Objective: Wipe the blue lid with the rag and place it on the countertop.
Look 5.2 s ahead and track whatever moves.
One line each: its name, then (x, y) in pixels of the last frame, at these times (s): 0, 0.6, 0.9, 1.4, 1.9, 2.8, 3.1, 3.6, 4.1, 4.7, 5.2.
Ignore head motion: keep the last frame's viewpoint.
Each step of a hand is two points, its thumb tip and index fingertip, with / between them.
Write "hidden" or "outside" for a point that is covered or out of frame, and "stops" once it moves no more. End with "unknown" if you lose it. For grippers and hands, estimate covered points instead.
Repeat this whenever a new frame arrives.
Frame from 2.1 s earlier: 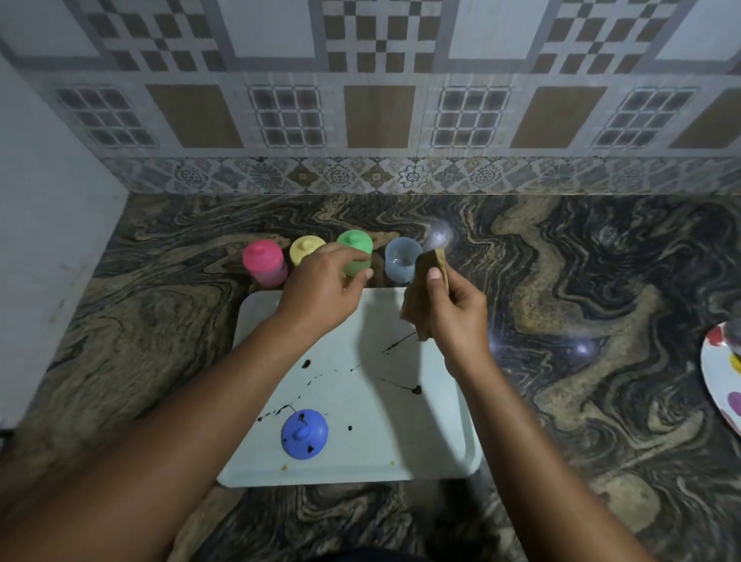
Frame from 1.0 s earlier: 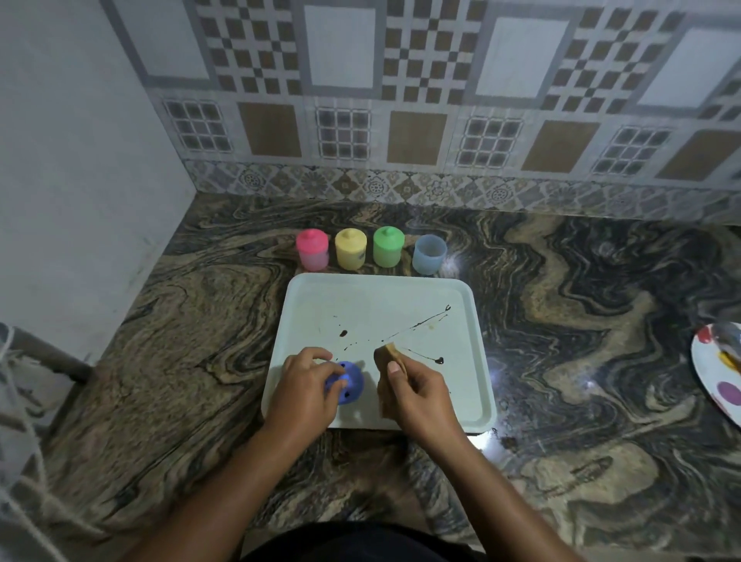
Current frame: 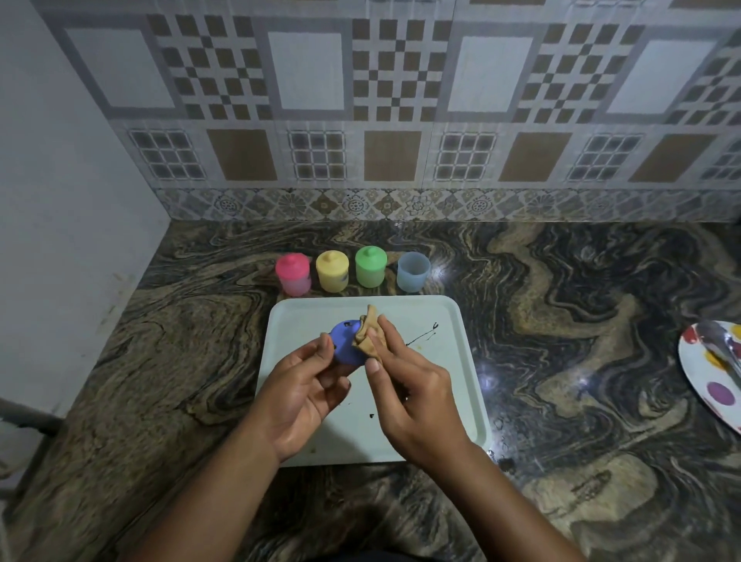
blue lid: (348, 343) (358, 333) (353, 321) (354, 327) (362, 334) (364, 329) (368, 328) (364, 326) (366, 325) (362, 328) (362, 332)
brown rag: (370, 334) (383, 322) (378, 320) (380, 317) (387, 313) (390, 314) (391, 310) (390, 310) stops
left hand: (331, 337)/(348, 335) (345, 333)/(368, 327) (345, 333)/(369, 319) (348, 328)/(370, 330) (359, 328)/(376, 325) (360, 331)/(378, 322) (374, 333)/(384, 317) (366, 331)/(378, 319) (367, 325)/(382, 325) (331, 311)/(370, 314) (341, 322)/(378, 327)
right hand: (376, 360)/(367, 330) (386, 344)/(371, 323) (383, 345)/(371, 315) (385, 341)/(373, 312) (392, 338)/(378, 313) (394, 333)/(373, 333) (396, 331)/(377, 320) (396, 333)/(373, 326) (396, 336)/(378, 311) (392, 341)/(378, 314) (391, 342)/(382, 307)

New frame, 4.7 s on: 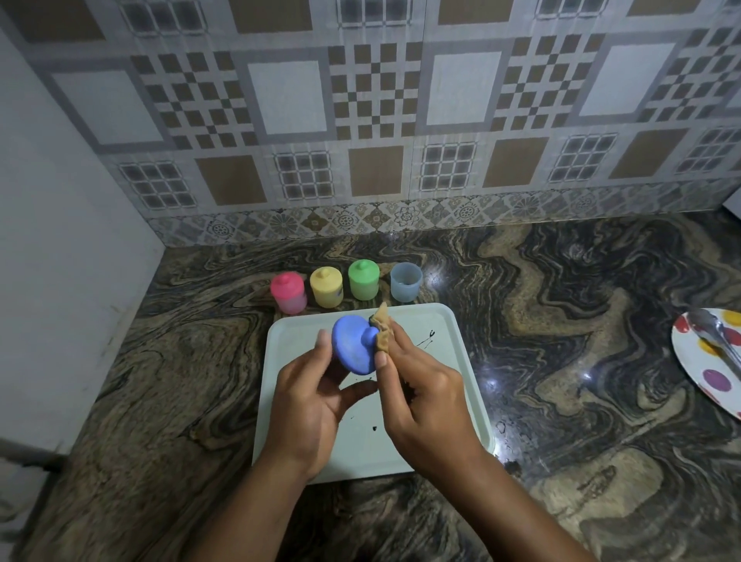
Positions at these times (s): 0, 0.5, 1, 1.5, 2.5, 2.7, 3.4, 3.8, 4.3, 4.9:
blue lid: (355, 344) (356, 347) (360, 347) (359, 358) (358, 351) (356, 351) (359, 358) (365, 364) (364, 365) (356, 365)
brown rag: (381, 328) (379, 329) (383, 323) (378, 324) (381, 325) (377, 326) (379, 325) (379, 325) (375, 326) (389, 370)
left hand: (324, 329)/(363, 329) (335, 339)/(371, 341) (339, 340)/(370, 344) (330, 335)/(367, 344) (352, 342)/(368, 338) (335, 339)/(367, 347) (344, 347)/(369, 342) (340, 348)/(368, 349) (345, 358)/(360, 339) (356, 364)/(356, 352)
right hand: (385, 354)/(371, 329) (384, 356)/(374, 322) (390, 345)/(376, 320) (387, 346)/(373, 322) (388, 350)/(374, 326) (383, 351)/(370, 324) (389, 346)/(378, 373) (387, 347)/(370, 335) (385, 339)/(363, 330) (398, 335)/(382, 361)

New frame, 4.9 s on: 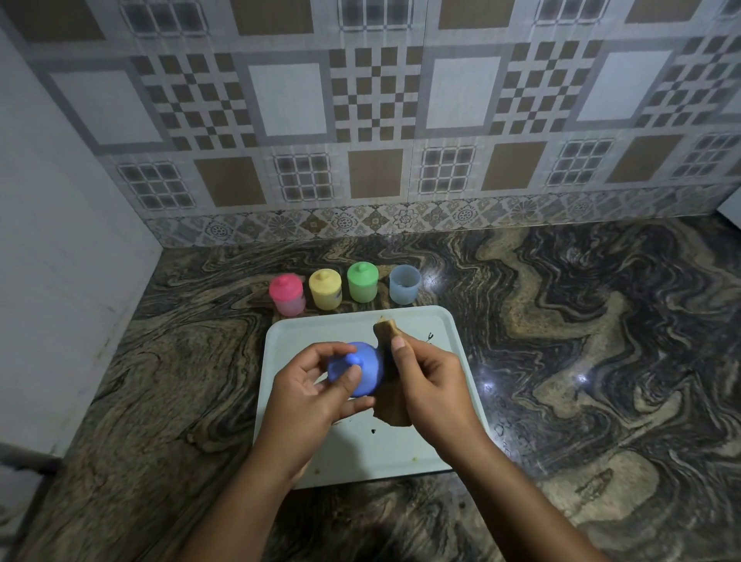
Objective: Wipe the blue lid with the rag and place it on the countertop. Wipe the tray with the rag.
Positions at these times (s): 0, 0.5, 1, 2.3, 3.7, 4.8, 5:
blue lid: (357, 369) (356, 378) (387, 296) (410, 273) (403, 274) stops
brown rag: (389, 373) (392, 335) (415, 278) (442, 258) (379, 332) (368, 382) (371, 373)
left hand: (356, 367)/(356, 355) (354, 367)/(348, 367) (383, 291)/(377, 292) (408, 265)/(402, 264) (341, 316)/(354, 303) (354, 383)/(336, 370) (354, 369)/(353, 367)
right hand: (398, 338)/(382, 364) (394, 348)/(379, 335) (413, 294)/(410, 281) (444, 261)/(435, 274) (416, 328)/(414, 320) (375, 340)/(370, 334) (364, 325)/(361, 320)

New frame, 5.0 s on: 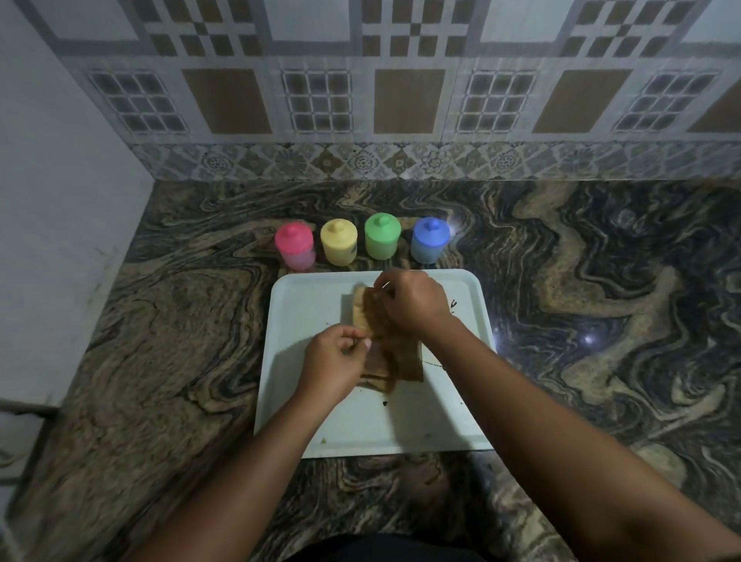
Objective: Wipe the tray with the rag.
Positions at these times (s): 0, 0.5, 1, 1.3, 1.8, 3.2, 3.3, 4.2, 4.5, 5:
brown rag: (387, 343) (370, 331) (374, 326) (310, 356) (444, 326) (359, 361) (410, 352) (303, 343) (356, 369) (339, 389)
left hand: (368, 339)/(367, 337) (286, 337)/(267, 310) (268, 358)/(262, 323) (267, 359)/(262, 323) (271, 363)/(260, 322) (270, 357)/(259, 325) stops
right hand: (381, 288)/(378, 282) (369, 322)/(385, 293) (357, 327)/(377, 297) (301, 371)/(307, 335) (435, 334)/(461, 310) (354, 385)/(351, 351) (409, 366)/(412, 334) (289, 360)/(290, 321) (350, 391)/(349, 355) (340, 410)/(332, 371)

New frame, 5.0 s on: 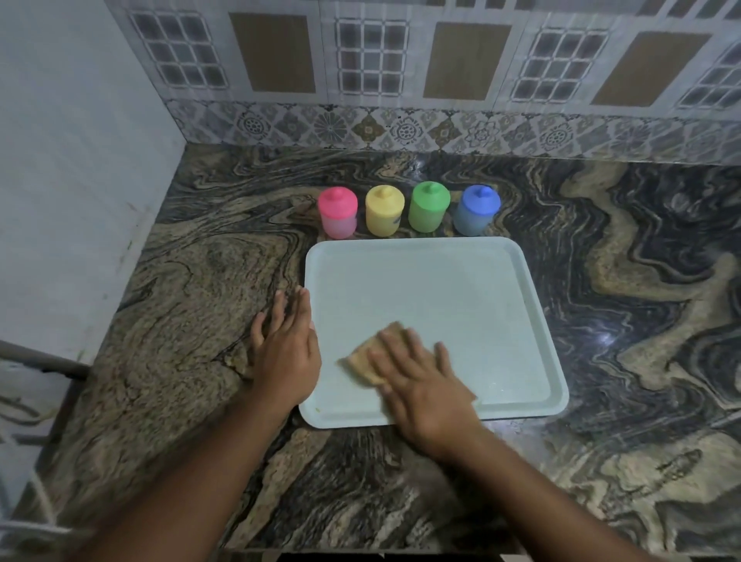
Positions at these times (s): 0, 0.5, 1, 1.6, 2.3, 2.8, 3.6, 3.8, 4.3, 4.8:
brown rag: (386, 360) (347, 334) (409, 271) (360, 320) (358, 347) (377, 281) (414, 355) (467, 278) (432, 323) (396, 310)
right hand: (387, 382)/(377, 342) (329, 363)/(321, 317) (400, 279)/(409, 246) (352, 341)/(353, 298) (346, 365)/(341, 326) (370, 298)/(374, 262) (412, 378)/(403, 337) (451, 283)/(465, 254) (428, 343)/(421, 309) (392, 334)/(380, 301)

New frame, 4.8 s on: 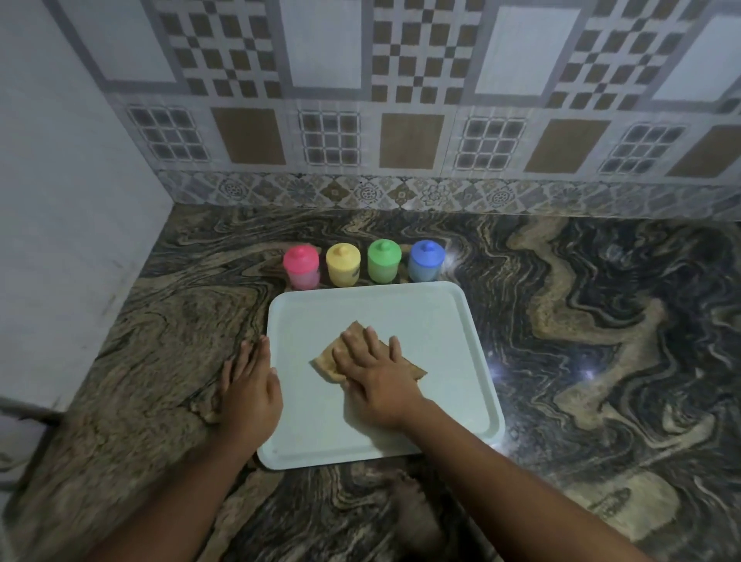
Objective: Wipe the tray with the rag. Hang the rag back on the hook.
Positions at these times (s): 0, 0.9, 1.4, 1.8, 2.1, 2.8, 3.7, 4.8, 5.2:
brown rag: (351, 356) (372, 373) (374, 379) (358, 364) (296, 359) outside outside outside outside
left hand: (271, 372)/(262, 341) (366, 352)/(371, 318) (367, 346)/(367, 344) (346, 351)/(349, 345) (280, 340)/(276, 324) unknown
right hand: (346, 379)/(337, 347) (378, 360)/(394, 345) (389, 355)/(393, 355) (375, 350)/(380, 351) (327, 327)/(318, 327) outside outside outside (213, 191)/(217, 159)

